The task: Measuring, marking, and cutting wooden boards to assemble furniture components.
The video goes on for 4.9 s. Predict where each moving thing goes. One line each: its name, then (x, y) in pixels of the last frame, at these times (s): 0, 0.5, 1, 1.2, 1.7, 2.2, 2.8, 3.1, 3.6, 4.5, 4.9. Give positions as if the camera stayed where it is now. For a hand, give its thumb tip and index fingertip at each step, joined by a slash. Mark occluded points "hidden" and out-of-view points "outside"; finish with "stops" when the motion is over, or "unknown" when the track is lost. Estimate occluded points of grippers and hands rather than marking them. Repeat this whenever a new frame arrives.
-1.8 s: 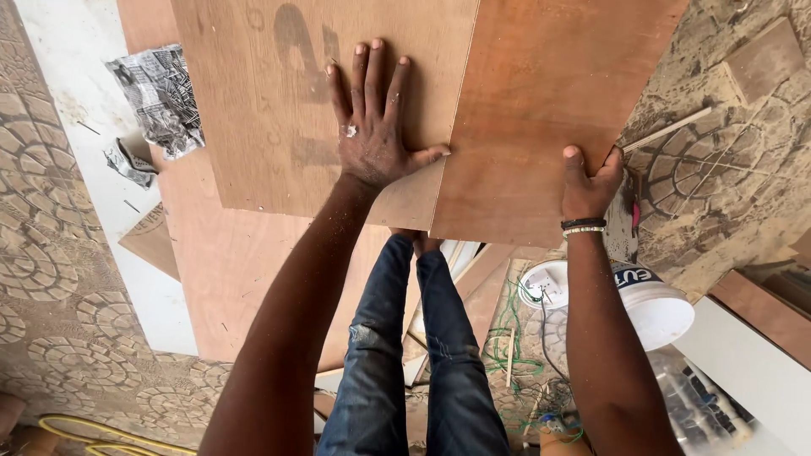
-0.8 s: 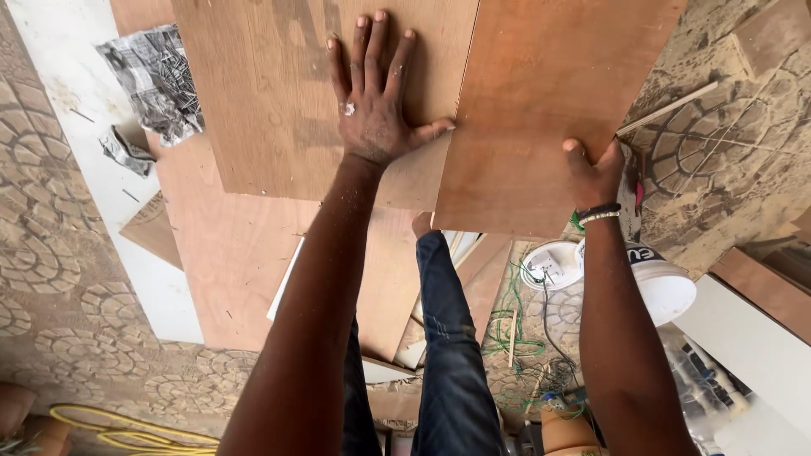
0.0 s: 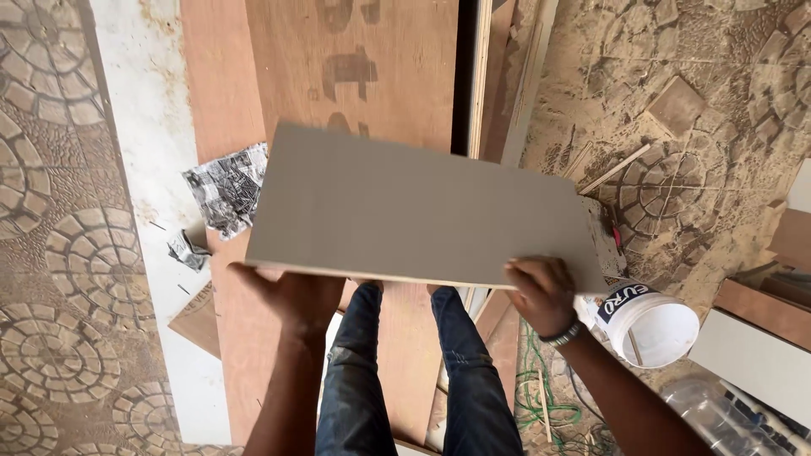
wide plywood panel with one white face: (418, 213) (409, 229) (384, 187) (378, 159) (401, 140) (396, 158) (332, 126) (334, 129) (330, 126) (416, 195) (380, 310)
plywood cabinet with printed lettering: (361, 70) (361, 70) (361, 70) (361, 70) (361, 70) (353, 61) (409, 74) (413, 92) (309, 242) stops
left hand: (232, 269)/(304, 206) (272, 256)/(298, 240) (249, 180)/(276, 169) (242, 145)/(271, 142) (350, 250)/(360, 256) (353, 214)/(367, 235) (262, 105)/(218, 132) (296, 106)/(232, 113) (351, 210)/(302, 217) (431, 356)/(418, 353) (382, 413)/(378, 407)
right hand: (510, 274)/(508, 264) (461, 296)/(471, 258) (497, 271)/(494, 271) (489, 272)/(488, 268) (554, 115)/(550, 138) outside (529, 138)/(543, 119) (493, 217)/(509, 201) (419, 214)/(432, 202) (506, 221)/(517, 187) (401, 347)/(391, 329)

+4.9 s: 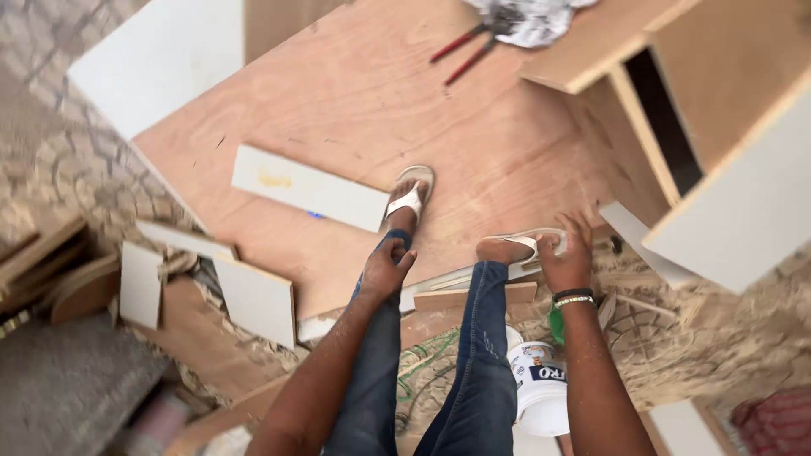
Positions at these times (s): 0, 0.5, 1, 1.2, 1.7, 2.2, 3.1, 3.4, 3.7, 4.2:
blue tape measure: (316, 215) (316, 215) (303, 203) (291, 206) (444, 224) (577, 168) (571, 127) stops
left hand: (415, 256)/(400, 245) (319, 237)/(308, 236) (320, 205)/(304, 195) (304, 207)/(292, 203) (442, 235)/(446, 221) (606, 134)/(587, 123) outside (764, 5)/(744, 2) (760, 9)/(727, 6) (749, 13)/(715, 9)
right hand: (547, 235)/(571, 212) (420, 238)/(426, 223) (409, 225)/(410, 218) (413, 227)/(416, 220) (446, 216)/(451, 195) (613, 151)/(593, 129) (580, 103)/(560, 108) (584, 106)/(567, 104) stops

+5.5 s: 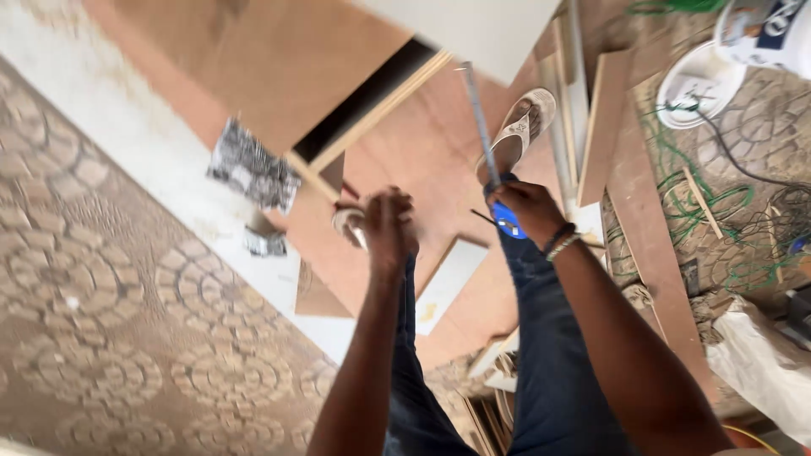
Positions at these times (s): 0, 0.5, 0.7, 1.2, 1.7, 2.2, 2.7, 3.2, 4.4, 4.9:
wide plywood panel with one white face: (475, 25) outside (302, 7) (323, 10) (322, 17) (310, 21) outside (234, 16) (405, 131) (763, 418)
blue tape measure: (508, 220) (587, 129) (568, 105) (583, 100) (578, 100) (573, 101) (584, 124) (543, 119) (786, 251) outside
left hand: (388, 192)/(397, 190) (386, 141)/(390, 131) (365, 154)/(371, 151) (370, 146)/(378, 145) (370, 148)/(375, 151) (365, 152)/(369, 157) (370, 147)/(371, 158) (392, 154)/(375, 160) (420, 265)/(417, 267) (369, 371)/(395, 283)
right hand: (500, 190)/(494, 200) (580, 100)/(573, 115) (563, 82)/(559, 101) (567, 74)/(563, 91) (567, 76)/(562, 94) (562, 77)/(557, 95) (575, 94)/(567, 105) (535, 83)/(528, 93) (777, 186)/(736, 204) outside

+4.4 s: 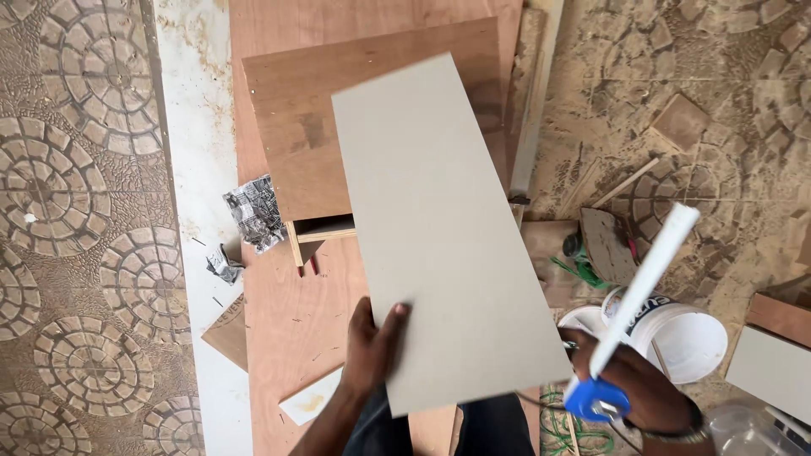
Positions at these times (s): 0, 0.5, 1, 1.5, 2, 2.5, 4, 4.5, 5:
wide plywood panel with one white face: (437, 228) (477, 283) (483, 78) (482, 123) (476, 118) (478, 121) (489, 133) stops
blue tape measure: (596, 400) outside (574, 167) (552, 94) (559, 105) (562, 125) (435, 46) stops
left hand: (402, 304)/(394, 309) (379, 312)/(394, 296) (428, 81)/(420, 122) (449, 87)/(432, 78) (453, 98)/(426, 78) (460, 114)/(432, 95) (448, 34)/(442, 32) (444, 43)/(439, 41) (441, 43)/(437, 43)
right hand: (598, 358)/(580, 364) (760, 428)/(737, 434) (604, 142)/(585, 143) (561, 65)/(553, 68) (565, 76)/(558, 77) (572, 98)/(560, 99) (537, 22)/(537, 27) (559, 12)/(572, 10) (522, 18)/(533, 12)

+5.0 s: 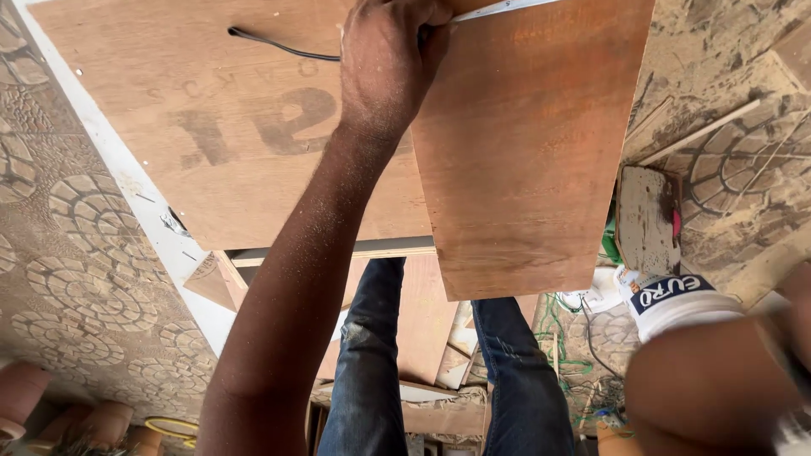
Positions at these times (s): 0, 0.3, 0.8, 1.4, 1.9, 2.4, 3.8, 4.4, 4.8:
blue tape measure: (422, 34) (421, 39) (422, 39) (423, 24) (446, 304) (444, 260) (443, 259) (439, 259) (422, 292)
light blue pen: hidden (597, 33) (583, 41) (666, 185) (634, 310) (622, 303) (551, 318) (550, 317) hidden
left hand: (446, 26)/(436, 29) (447, 24)/(439, 24) (451, 20)/(441, 21) (457, 21)/(455, 15) (494, 306)/(495, 302) (488, 296)/(485, 288) (474, 289)/(476, 283) (470, 287)/(473, 280) (478, 325)/(482, 317)
right hand: (647, 49)/(680, 27) (529, 17)/(548, 13) (524, 17)/(533, 18) (643, 144)/(631, 132) (621, 278)/(629, 273) (604, 273)/(614, 273) (519, 292)/(535, 303) (519, 296)/(528, 303) outside/(739, 451)

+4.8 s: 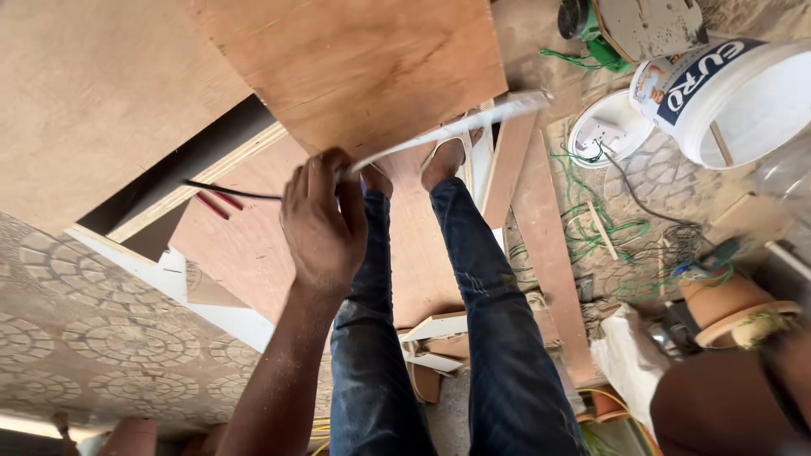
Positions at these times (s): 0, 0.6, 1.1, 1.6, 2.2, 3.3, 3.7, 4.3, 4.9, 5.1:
blue tape measure: (332, 184) (425, 269) (414, 229) (436, 231) (414, 211) (414, 211) (414, 211) (414, 211) hidden hidden
short brown plywood strip: (507, 165) (507, 165) (527, 152) (531, 162) (528, 153) stops
narrow white board with a yellow stain: (332, 308) (332, 308) (332, 308) (332, 308) (332, 308) (332, 308) (337, 313) (417, 291) outside outside
left hand: (348, 173)/(345, 158) (472, 269)/(446, 242) (440, 231)/(439, 219) (477, 214)/(466, 208) (422, 238)/(414, 233) (330, 287)/(349, 280) (320, 313)/(344, 310) outside/(313, 434) outside outside
right hand: (731, 225)/(777, 177) outside (538, 219)/(554, 207) (547, 204)/(564, 197) (496, 220)/(502, 209) (432, 268)/(435, 257) (388, 312)/(387, 296) (656, 386)/(534, 374) (419, 173)/(420, 161) (398, 118)/(399, 124)

